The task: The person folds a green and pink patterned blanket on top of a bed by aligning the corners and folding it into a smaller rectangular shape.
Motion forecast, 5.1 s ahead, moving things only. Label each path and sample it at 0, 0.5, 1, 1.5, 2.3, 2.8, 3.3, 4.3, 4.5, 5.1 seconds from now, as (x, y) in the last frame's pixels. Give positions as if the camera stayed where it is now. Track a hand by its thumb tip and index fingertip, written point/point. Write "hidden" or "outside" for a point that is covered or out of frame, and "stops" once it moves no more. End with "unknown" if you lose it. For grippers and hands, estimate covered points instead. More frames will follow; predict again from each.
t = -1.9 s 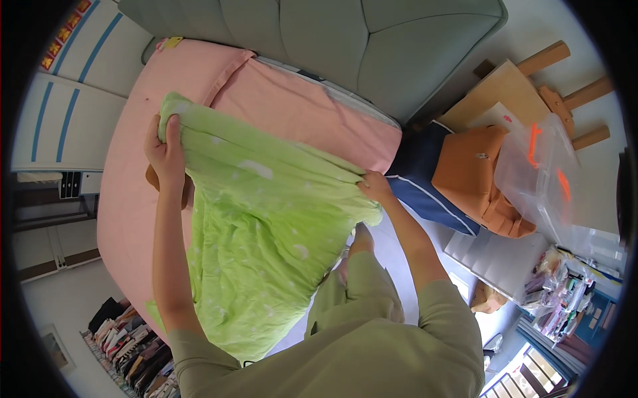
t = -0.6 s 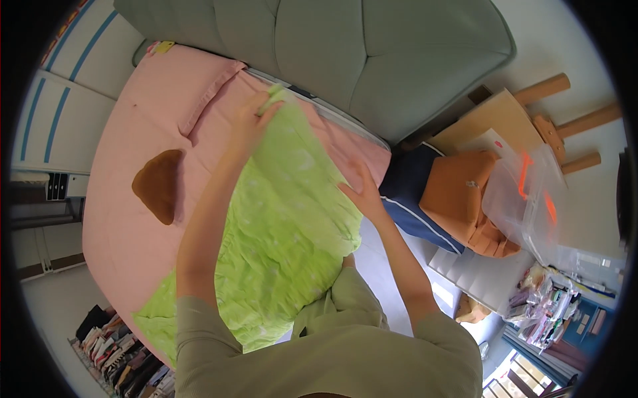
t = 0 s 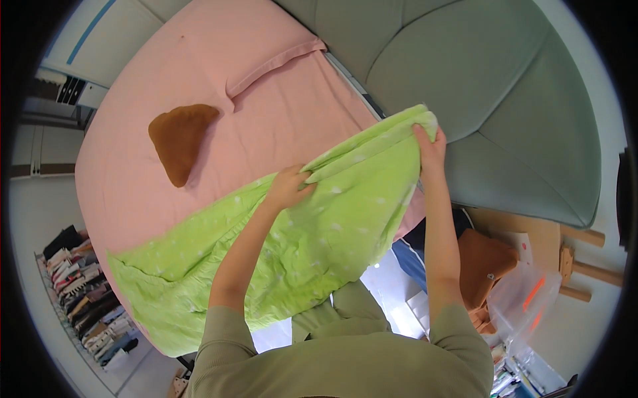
green patterned blanket: (294, 244) (286, 231) (285, 224) (283, 227) (256, 246) (239, 260) (237, 263) (240, 261) (236, 262) (243, 257)
left hand: (313, 185)/(309, 174) (232, 180)/(229, 176) (256, 151)/(250, 151) (255, 151)/(248, 142) (197, 256)/(192, 251) (198, 279)/(197, 268) (202, 282)/(196, 272) (174, 243)/(173, 238) (152, 245)/(150, 241) (173, 238)/(171, 229)
right hand: (413, 124)/(414, 117) (430, 103)/(433, 98) (363, 97)/(371, 90) (362, 109)/(371, 97) (247, 220)/(241, 215) (218, 224)/(215, 218) (223, 233)/(218, 228) (206, 211)/(204, 202) (204, 214)/(199, 207) (262, 170)/(257, 164)

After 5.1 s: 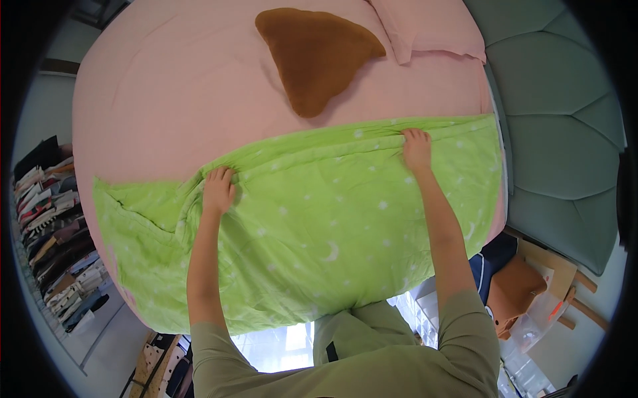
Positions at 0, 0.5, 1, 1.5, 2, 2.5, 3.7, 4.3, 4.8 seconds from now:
green patterned blanket: (304, 227) (306, 225) (311, 220) (250, 206) (250, 206) (250, 206) (250, 206) (250, 206) (249, 226)
left hand: (232, 186)/(232, 172) (232, 173)/(226, 168) (227, 154)/(222, 147) (236, 196)/(225, 177) (253, 263)/(239, 251) (235, 334)/(224, 329) (170, 326)/(164, 320) (136, 281)/(128, 275) (140, 280)/(141, 278)
right hand: (406, 143)/(403, 133) (419, 144)/(422, 138) (419, 120)/(424, 112) (400, 136)/(414, 117) (331, 249)/(333, 223) (268, 310)/(257, 297) (188, 279)/(181, 263) (136, 235)/(133, 220) (123, 196)/(125, 181)

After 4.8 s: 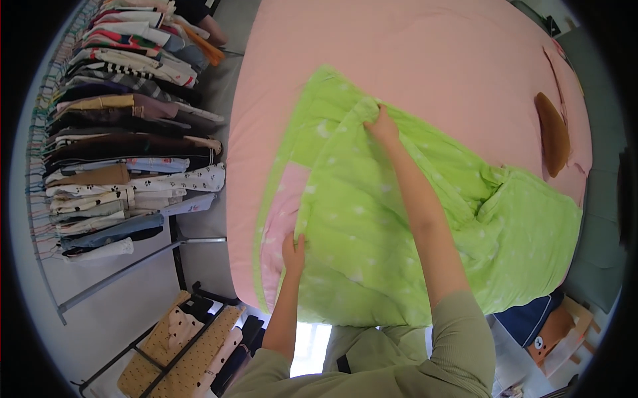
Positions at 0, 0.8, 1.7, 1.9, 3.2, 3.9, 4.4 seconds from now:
green patterned blanket: (404, 224) (393, 216) (381, 208) (377, 202) (408, 220) (422, 214) (425, 219)
left hand: (305, 237)/(300, 233) (255, 228)/(254, 228) (257, 232)/(254, 235) (247, 247)/(245, 252) (375, 132)/(381, 122) (371, 108)/(371, 104) (338, 179)/(328, 161)
right hand: (367, 121)/(379, 108) (337, 66)/(341, 66) (297, 61)/(310, 59) (253, 76)/(261, 69) (484, 171)/(486, 159) (501, 161)/(503, 155) (456, 203)/(473, 189)

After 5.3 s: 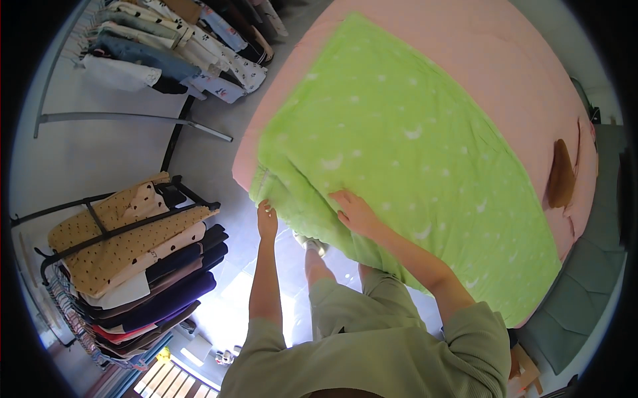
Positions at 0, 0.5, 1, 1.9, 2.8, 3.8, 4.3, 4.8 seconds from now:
green patterned blanket: (409, 169) (397, 162) (396, 169) (392, 217) (399, 242) (406, 238) (397, 193) (389, 171)
left hand: (273, 210)/(266, 200) (270, 217)/(269, 202) (264, 232)/(264, 230) (215, 281)/(209, 291) (213, 257)/(213, 248) (211, 270)/(219, 255) (214, 281)/(222, 269) (221, 298)/(226, 289)
right hand: (341, 213)/(333, 195) (313, 227)/(317, 209) (318, 219)/(320, 204) (298, 294)/(294, 293) (341, 290)/(337, 285) (340, 288)/(349, 284) (302, 161)/(310, 148) (297, 103)/(305, 84)

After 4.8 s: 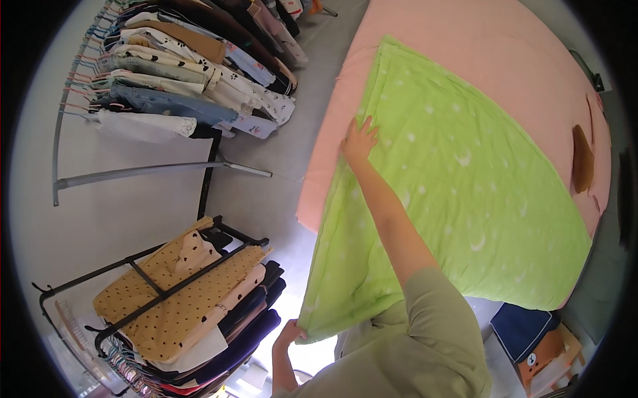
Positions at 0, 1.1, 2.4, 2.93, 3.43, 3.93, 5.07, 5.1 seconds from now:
green patterned blanket: (444, 194) (503, 279) (564, 295) (575, 296) (574, 305) (566, 313) (571, 298) (571, 298)
left hand: (305, 338)/(307, 328) (364, 344)/(378, 325) (532, 345)/(539, 338) (548, 335)/(553, 327) (553, 345)/(558, 339) (548, 354)/(550, 340) (566, 308)/(563, 304) (567, 306)/(563, 302)
right hand: (349, 139)/(355, 119) (492, 202)/(504, 182) (569, 284)/(576, 271) (585, 283)/(591, 271) (587, 288)/(592, 277) (585, 295)/(591, 283) (565, 323)/(571, 314) (564, 325)/(569, 317)

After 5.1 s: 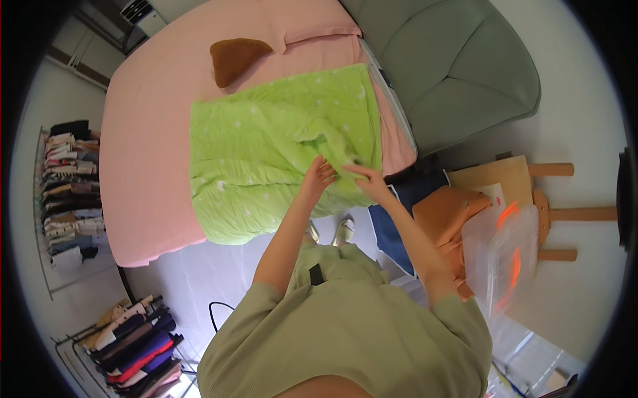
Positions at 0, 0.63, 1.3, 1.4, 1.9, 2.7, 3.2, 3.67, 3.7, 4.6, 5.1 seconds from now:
green patterned blanket: (287, 151) (283, 150) (285, 136) (283, 133) (273, 138) (262, 140) (268, 136) (292, 121) (292, 119) (296, 121) (276, 125)
left hand: (320, 160)/(325, 161) (293, 168)/(296, 166) (315, 170)/(318, 156) (326, 169)/(322, 147) (268, 146)/(281, 148) (286, 171)/(299, 173) (276, 147)/(292, 142) (255, 115)/(250, 110) (254, 111)/(248, 107) (265, 99)/(262, 96) (211, 120)/(215, 114)
right hand: (358, 182)/(346, 164) (311, 218)/(303, 210) (344, 152)/(348, 146) (335, 146)/(338, 138) (303, 174)/(301, 164) (296, 182)/(301, 170) (330, 173)/(334, 162) (388, 84)/(392, 79) (387, 80)/(392, 75) (372, 80)/(376, 79) (352, 88)/(360, 75)

